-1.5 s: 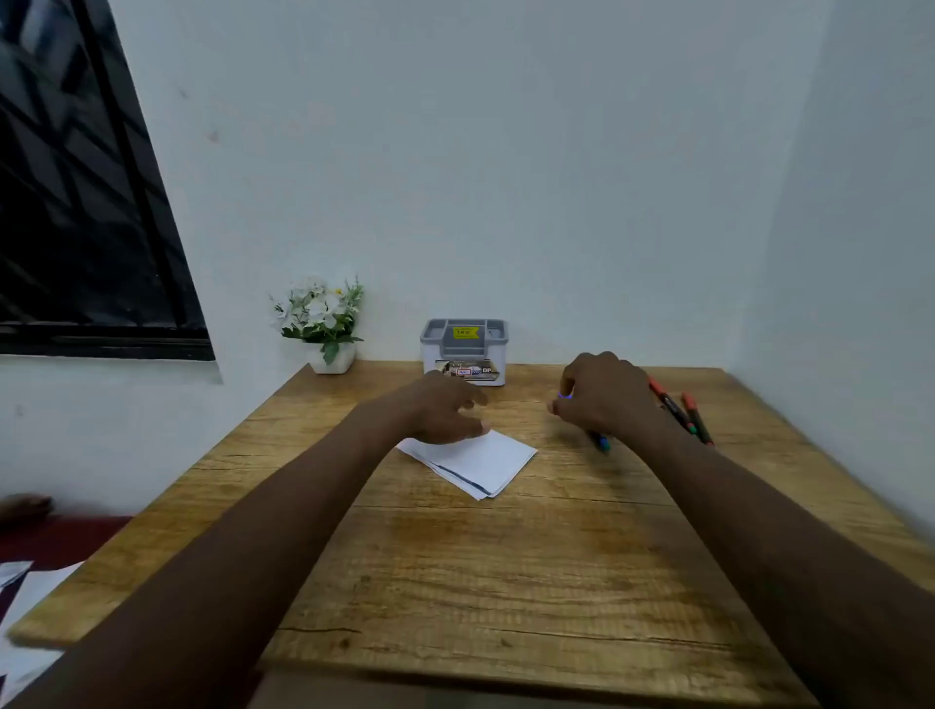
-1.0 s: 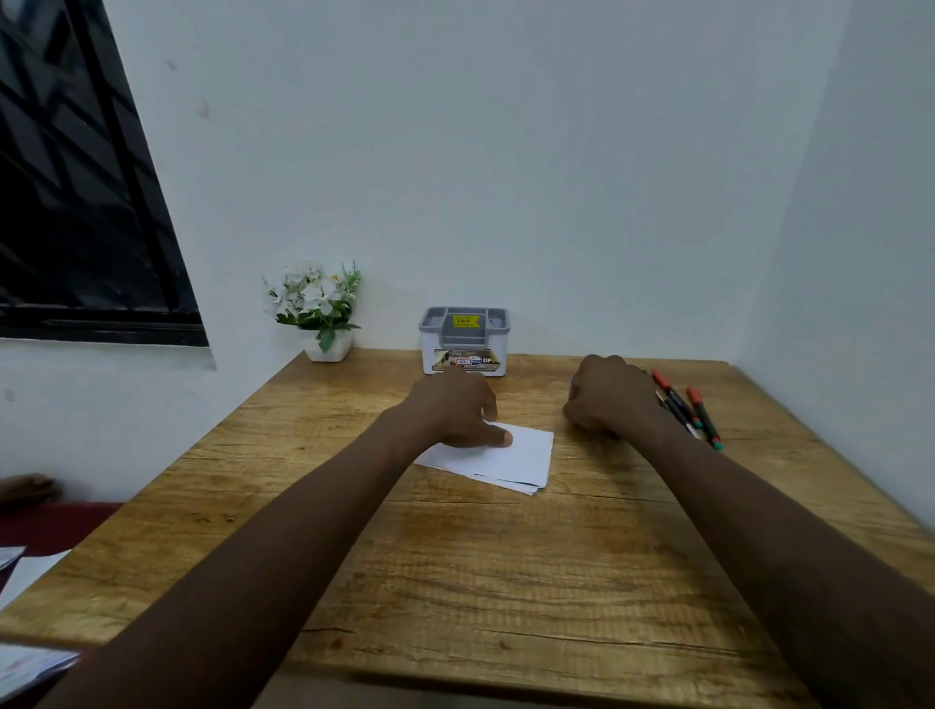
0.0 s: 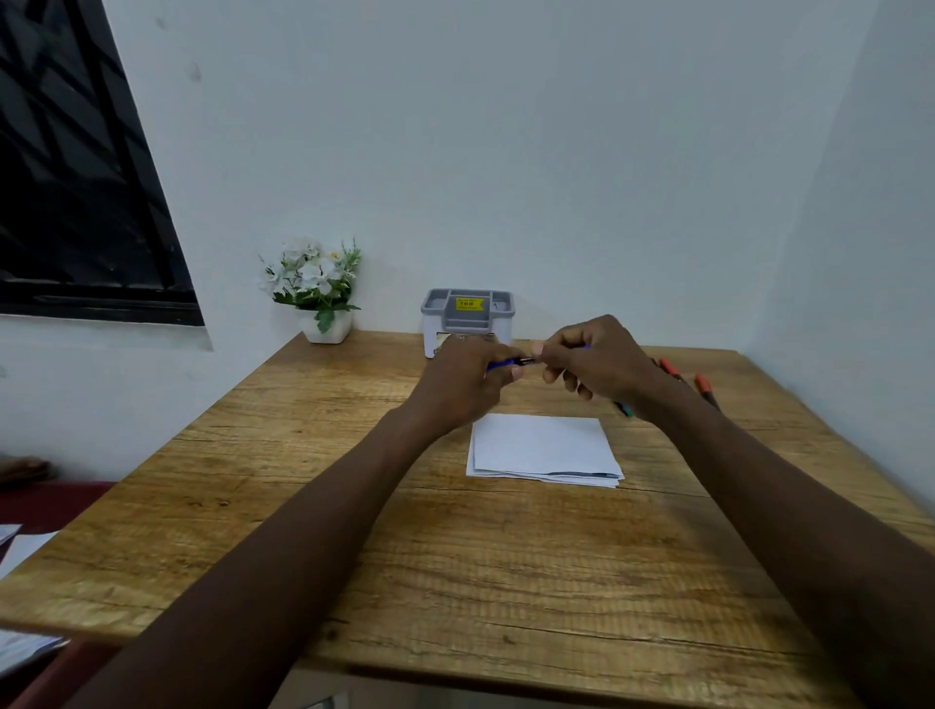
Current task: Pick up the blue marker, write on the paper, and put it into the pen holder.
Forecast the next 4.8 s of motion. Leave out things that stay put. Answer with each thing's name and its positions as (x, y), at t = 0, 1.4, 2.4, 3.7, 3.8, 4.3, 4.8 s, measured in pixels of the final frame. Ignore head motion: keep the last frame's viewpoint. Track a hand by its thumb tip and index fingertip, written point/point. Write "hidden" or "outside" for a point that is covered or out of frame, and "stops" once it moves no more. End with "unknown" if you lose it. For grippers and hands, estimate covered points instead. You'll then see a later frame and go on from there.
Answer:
blue marker with black barrel: (546, 357) (528, 384) (523, 397) (525, 390) (524, 391) (527, 384) (528, 383)
left hand: (518, 370)/(520, 359) (483, 438)/(498, 420) (476, 437)/(487, 416) stops
right hand: (536, 345)/(542, 365) (501, 419)/(500, 425) (488, 438)/(493, 442) (495, 428)/(498, 433) (496, 427)/(499, 432) (497, 420)/(501, 428) (498, 417)/(504, 425)

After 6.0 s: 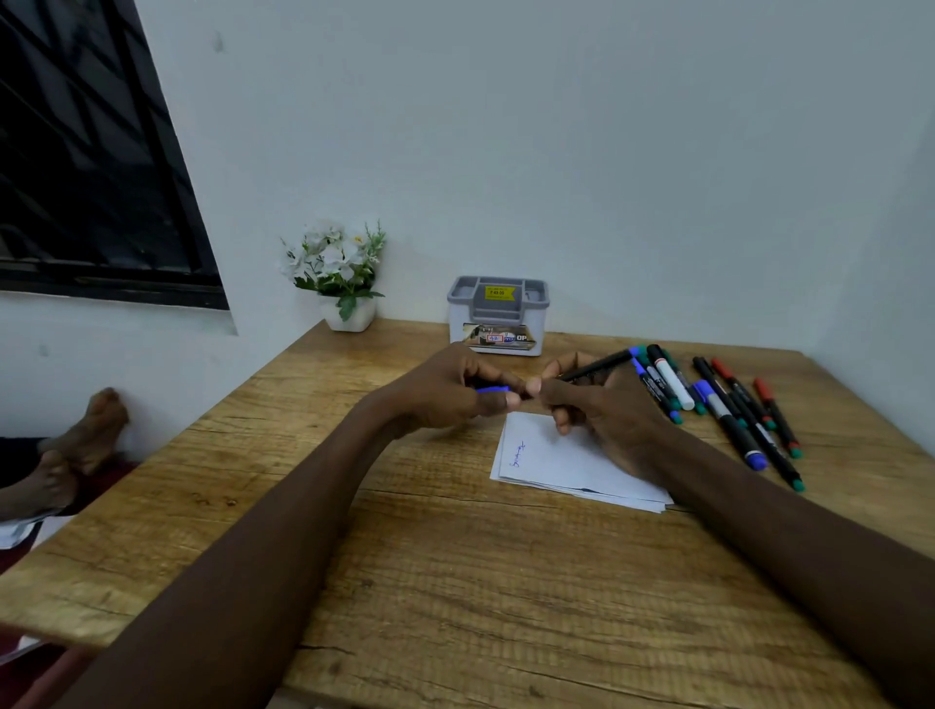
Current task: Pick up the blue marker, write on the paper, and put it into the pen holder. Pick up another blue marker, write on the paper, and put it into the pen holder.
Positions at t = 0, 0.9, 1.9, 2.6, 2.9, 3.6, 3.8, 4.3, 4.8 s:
blue marker with black barrel: (581, 371) (554, 388) (529, 366) (569, 239) (557, 236) (517, 276) stops
left hand: (514, 402)/(528, 393) (506, 371)/(532, 346) (496, 334)/(493, 333) (523, 415)/(528, 404) (521, 412)/(528, 404) (525, 411)/(530, 402) (525, 410)/(532, 399) (540, 411)/(543, 403) (538, 419)/(547, 405)
right hand: (536, 384)/(544, 382) (536, 392)/(535, 392) (525, 363)/(518, 353) (565, 251)/(604, 201) (560, 239)/(592, 196) (539, 268)/(537, 248) (547, 273)/(543, 258) (639, 354)/(658, 359) (623, 383)/(662, 373)

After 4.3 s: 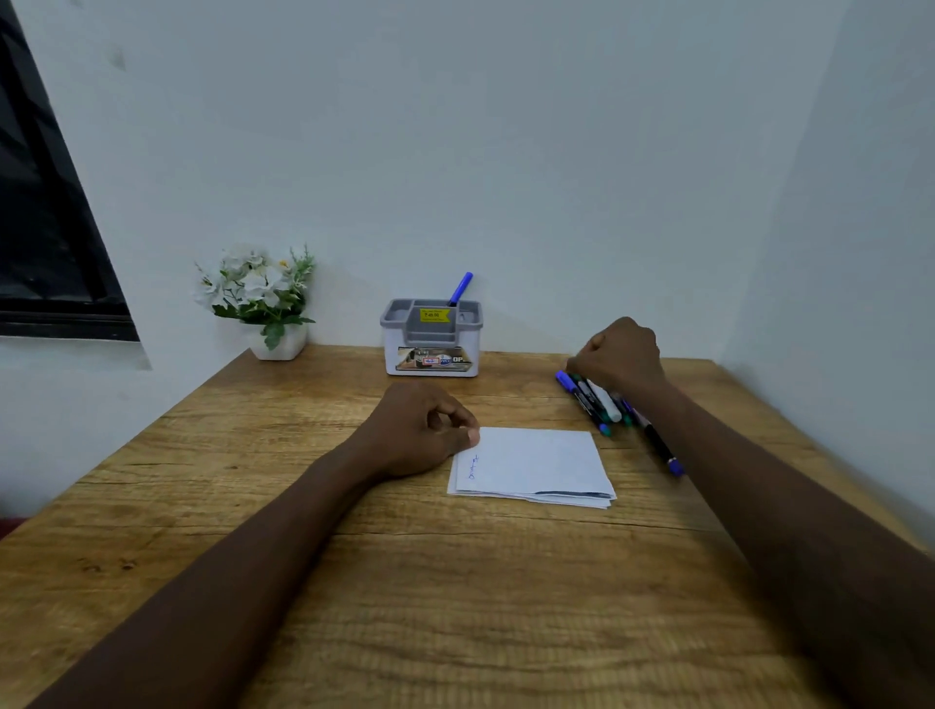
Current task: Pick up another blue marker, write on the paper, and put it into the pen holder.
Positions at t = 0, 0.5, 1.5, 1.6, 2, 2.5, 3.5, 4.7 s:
blue marker with black barrel: (583, 402) (576, 405) (490, 366) (504, 386) (494, 390) (524, 397) (497, 391) (505, 380)
left hand: (476, 433)/(479, 425) (474, 441)/(482, 426) (447, 355)/(450, 402) (459, 368)/(453, 422) (450, 367)/(428, 421) (462, 442)/(423, 431) (442, 455)/(434, 436) (448, 449)/(451, 432)
right hand: (570, 370)/(588, 373) (557, 399)/(591, 387) (472, 336)/(455, 399) (458, 350)/(453, 423) (455, 371)/(444, 431) (479, 414)/(477, 421) (471, 427)/(476, 434) (477, 417)/(484, 426)

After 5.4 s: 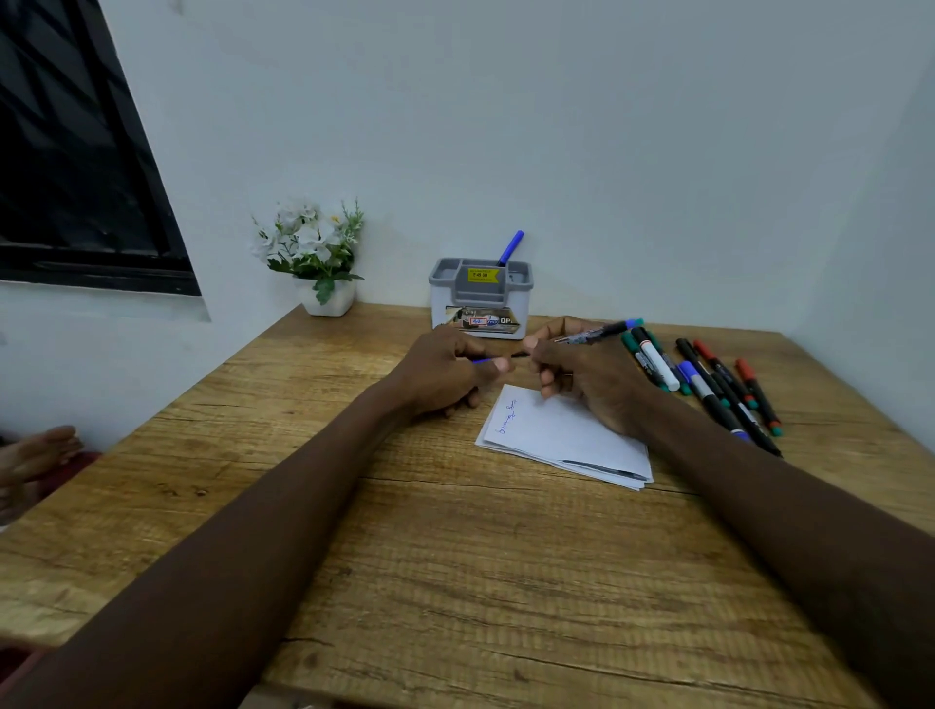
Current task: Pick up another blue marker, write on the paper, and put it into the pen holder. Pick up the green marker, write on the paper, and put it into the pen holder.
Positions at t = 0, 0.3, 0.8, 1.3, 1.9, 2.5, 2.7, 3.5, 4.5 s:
blue marker with black barrel: (576, 339) (570, 343) (540, 346) (521, 358) (525, 331) (538, 282) (536, 248) (501, 231) (488, 261)
left hand: (502, 359)/(508, 369) (501, 360)/(503, 355) (503, 354)/(506, 357) (501, 356)/(498, 356) (511, 357)/(481, 373) (506, 393)/(513, 382) (507, 393)/(514, 383) (507, 392)/(514, 382) (522, 401)/(529, 389)
right hand: (527, 344)/(530, 346) (566, 331)/(534, 343) (534, 336)/(529, 343) (526, 352)/(521, 364) (538, 325)/(521, 343) (540, 286)/(530, 271) (536, 256)/(572, 220) (510, 231)/(519, 203) (589, 324)/(595, 327)

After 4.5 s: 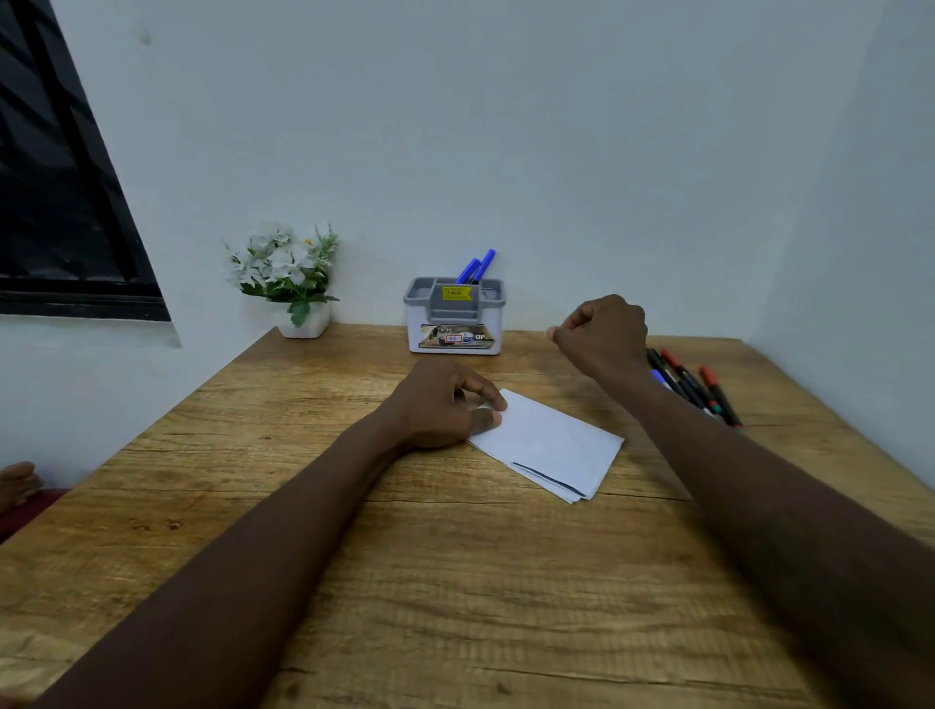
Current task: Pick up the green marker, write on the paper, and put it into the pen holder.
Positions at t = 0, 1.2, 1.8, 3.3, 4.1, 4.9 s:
green marker with black barrel: hidden (616, 363) (521, 356) (538, 356) stops
left hand: (498, 416)/(505, 404) (474, 355)/(480, 363) (483, 348)/(463, 390) (478, 427)/(459, 394) (477, 427)/(455, 394) (479, 427)/(464, 399)
right hand: (560, 338)/(566, 341) (497, 354)/(506, 369) (480, 351)/(469, 400) (504, 392)/(509, 398) (508, 387)/(513, 393) (509, 382)/(512, 389)

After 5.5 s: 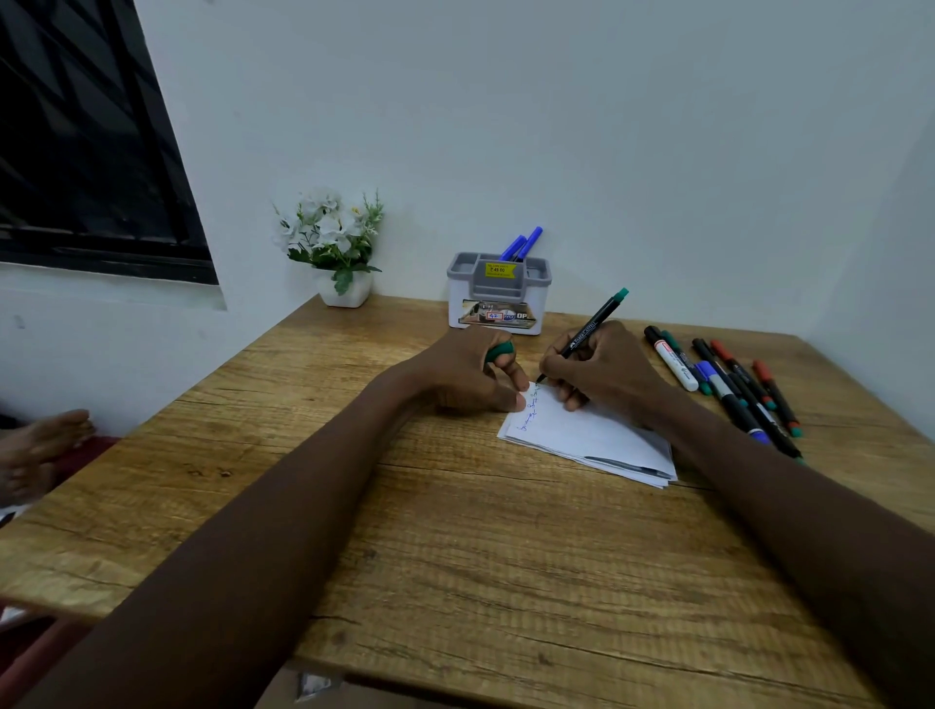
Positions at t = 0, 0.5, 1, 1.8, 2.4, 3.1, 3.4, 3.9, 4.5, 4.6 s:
green marker with black barrel: (584, 333) (583, 336) (585, 332) (572, 337) (554, 350) (537, 343) (569, 302) (529, 222) (526, 232) (517, 239)
left hand: (517, 403)/(498, 371) (518, 403)/(501, 370) (533, 390)/(502, 378) (525, 352)/(529, 349) (518, 354)/(531, 350) (528, 343)/(509, 319) (543, 370)/(519, 366) (545, 393)/(544, 379) stops
right hand: (549, 364)/(551, 371) (550, 368)/(554, 377) (550, 358)/(553, 367) (575, 325)/(564, 333) (539, 359)/(537, 358) (538, 348)/(525, 344) (570, 313)/(568, 272) (537, 215)/(560, 160) (535, 221)/(556, 202) (528, 224)/(541, 212)

